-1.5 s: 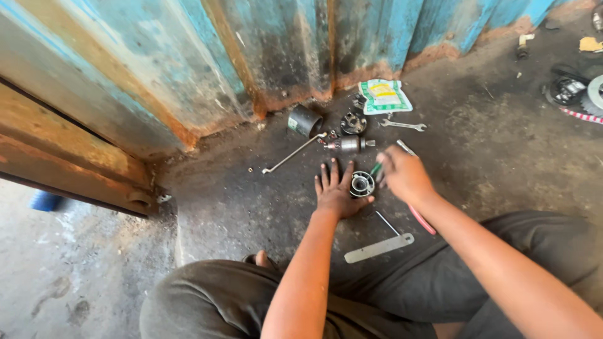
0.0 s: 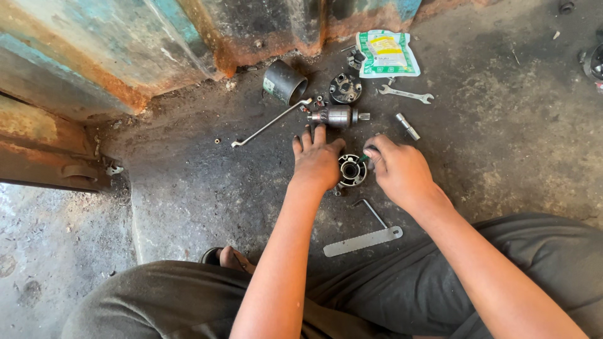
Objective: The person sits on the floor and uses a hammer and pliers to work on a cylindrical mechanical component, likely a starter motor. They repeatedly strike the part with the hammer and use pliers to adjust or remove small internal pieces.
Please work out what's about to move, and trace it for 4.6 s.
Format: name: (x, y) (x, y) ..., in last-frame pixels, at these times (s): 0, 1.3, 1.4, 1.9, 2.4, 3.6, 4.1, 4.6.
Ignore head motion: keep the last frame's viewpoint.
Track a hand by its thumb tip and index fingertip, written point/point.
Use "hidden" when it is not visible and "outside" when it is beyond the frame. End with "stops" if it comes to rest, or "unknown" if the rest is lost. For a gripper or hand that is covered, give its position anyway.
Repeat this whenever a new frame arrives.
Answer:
green-handled screwdriver: (364, 158) (362, 160) (361, 160) (365, 155) (385, 138) (371, 138) (365, 149) (363, 151)
left hand: (330, 161)/(342, 141) (332, 163)/(342, 143) (332, 164)/(343, 143) (335, 166)/(342, 146) (331, 170)/(336, 147) (310, 161)/(294, 129) (316, 163)/(299, 135) (320, 164)/(304, 137)
right hand: (368, 151)/(369, 148) (367, 152)/(369, 150) (367, 152)/(368, 150) (369, 143)/(368, 143) (395, 128)/(392, 130) (379, 142)/(381, 134) (360, 154)/(363, 147) (355, 156)/(359, 150)

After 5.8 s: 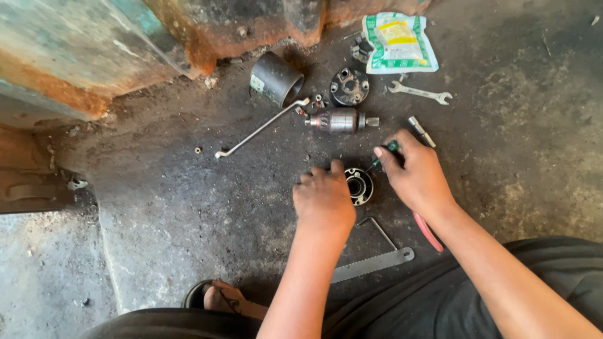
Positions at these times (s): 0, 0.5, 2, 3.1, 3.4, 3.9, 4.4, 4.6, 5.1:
green-handled screwdriver: (381, 157) (401, 145) (393, 180) stops
thin black rubber O-ring: hidden hidden (357, 164) (365, 173) (360, 180) (359, 172) (365, 161) stops
left hand: (337, 207)/(331, 168) (320, 179)/(314, 148) (341, 164)/(331, 164) (347, 164)/(338, 161) (332, 177)/(329, 167) (339, 168)/(328, 165) (354, 159)/(343, 161) (356, 159)/(345, 159) (357, 156)/(352, 155)
right hand: (378, 152)/(388, 150) (400, 134)/(408, 134) (392, 135)/(379, 147) (376, 156)/(377, 155) (368, 165)/(373, 163) (370, 158)/(374, 150) (362, 182)/(365, 131) (363, 183)/(362, 131) (364, 182)/(364, 123)

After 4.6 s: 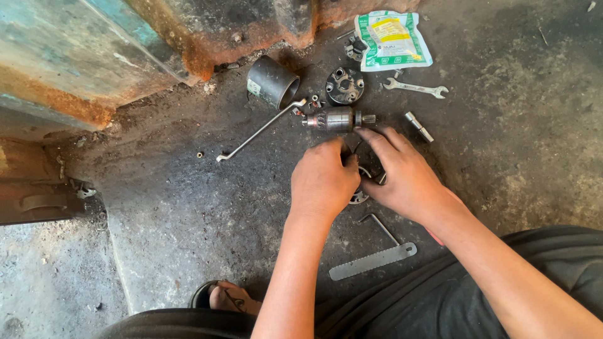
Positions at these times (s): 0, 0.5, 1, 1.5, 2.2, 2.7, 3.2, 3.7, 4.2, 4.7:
thin black rubber O-ring: (365, 158) (365, 156) (367, 153) (369, 143) (370, 147) (359, 179) hidden hidden hidden hidden
left hand: (354, 158)/(344, 157) (355, 155)/(351, 154) (362, 151)/(354, 149) (363, 146)/(352, 151) (363, 147)/(356, 150) (342, 188)/(333, 178) (332, 184)/(327, 178) (327, 183)/(321, 175) (324, 185)/(315, 171) (324, 187)/(315, 169)
right hand: (363, 182)/(359, 130) (364, 181)/(361, 122) (366, 176)/(364, 121) (374, 167)/(372, 113) (372, 173)/(369, 117) (361, 205)/(356, 154) (361, 211)/(353, 160) (363, 211)/(352, 159) stops

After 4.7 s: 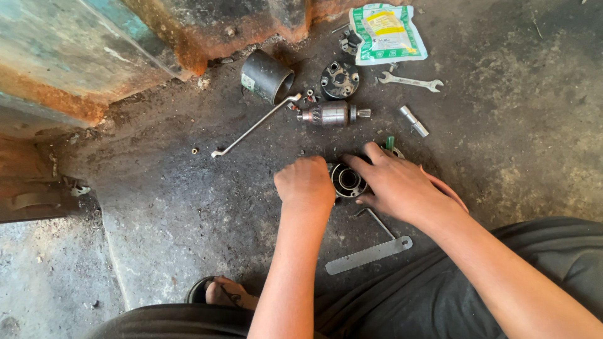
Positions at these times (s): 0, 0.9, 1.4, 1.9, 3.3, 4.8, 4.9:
green-handled screwdriver: (389, 143) (389, 143) (389, 143) (389, 143) (389, 143) (367, 168) (362, 158)
left hand: (320, 182)/(311, 165) (327, 177)/(320, 166) (321, 171)/(308, 162) (305, 171)/(302, 163) (329, 177)/(306, 160) (349, 166)/(334, 156) (349, 165)/(334, 155)
right hand: (362, 203)/(345, 155) (362, 204)/(346, 157) (363, 205)/(344, 153) (376, 178)/(362, 160) (367, 187)/(372, 167) (374, 166)/(387, 150) (365, 165)/(372, 152)

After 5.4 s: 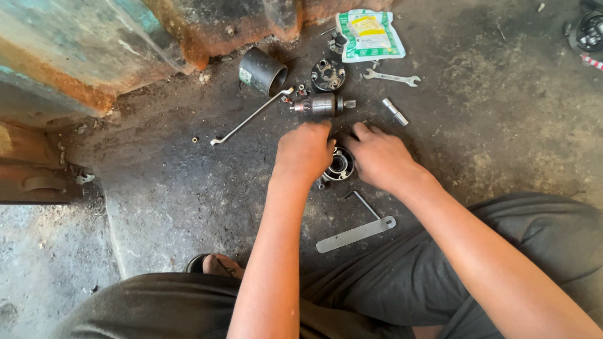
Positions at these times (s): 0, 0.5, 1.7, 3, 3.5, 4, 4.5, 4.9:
green-handled screwdriver: (355, 147) (365, 155) (354, 142) (333, 143) (331, 142) (341, 134) (341, 137) (344, 142)
red-handled pliers: (398, 191) (398, 191) (398, 191) (403, 192) (396, 167) (380, 154) (359, 153) (355, 149)
left hand: (332, 143)/(323, 137) (328, 138)/(320, 132) (317, 124)/(305, 119) (344, 150)/(329, 145) (344, 147)/(332, 144) (350, 143)/(339, 138) (348, 145)/(342, 133) (347, 147)/(347, 133)
right hand: (361, 161)/(345, 139) (375, 160)/(364, 136) (357, 150)/(353, 137) (372, 180)/(394, 140) (385, 178)/(403, 152) (376, 153)/(374, 124) (363, 171)/(343, 124) (357, 164)/(344, 115)

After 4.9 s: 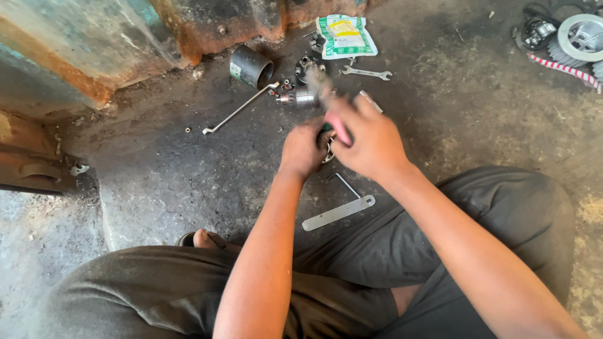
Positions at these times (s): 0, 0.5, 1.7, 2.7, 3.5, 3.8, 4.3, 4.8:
red-handled pliers: (333, 115) (327, 122) (360, 81) (339, 138) (358, 112) (331, 120) (318, 127) (317, 128)
left hand: (329, 133)/(329, 121) (325, 133)/(324, 120) (329, 135)/(324, 124) (328, 137)/(324, 123) (320, 136)/(305, 103) (136, 41)/outside (90, 90)/(52, 56) (76, 94)/(50, 66)
right hand: (337, 139)/(324, 94) (336, 148)/(321, 115) (362, 117)/(364, 83) (343, 152)/(335, 101) (360, 139)/(356, 92) (341, 149)/(329, 105) (337, 154)/(319, 114) (336, 152)/(319, 114)

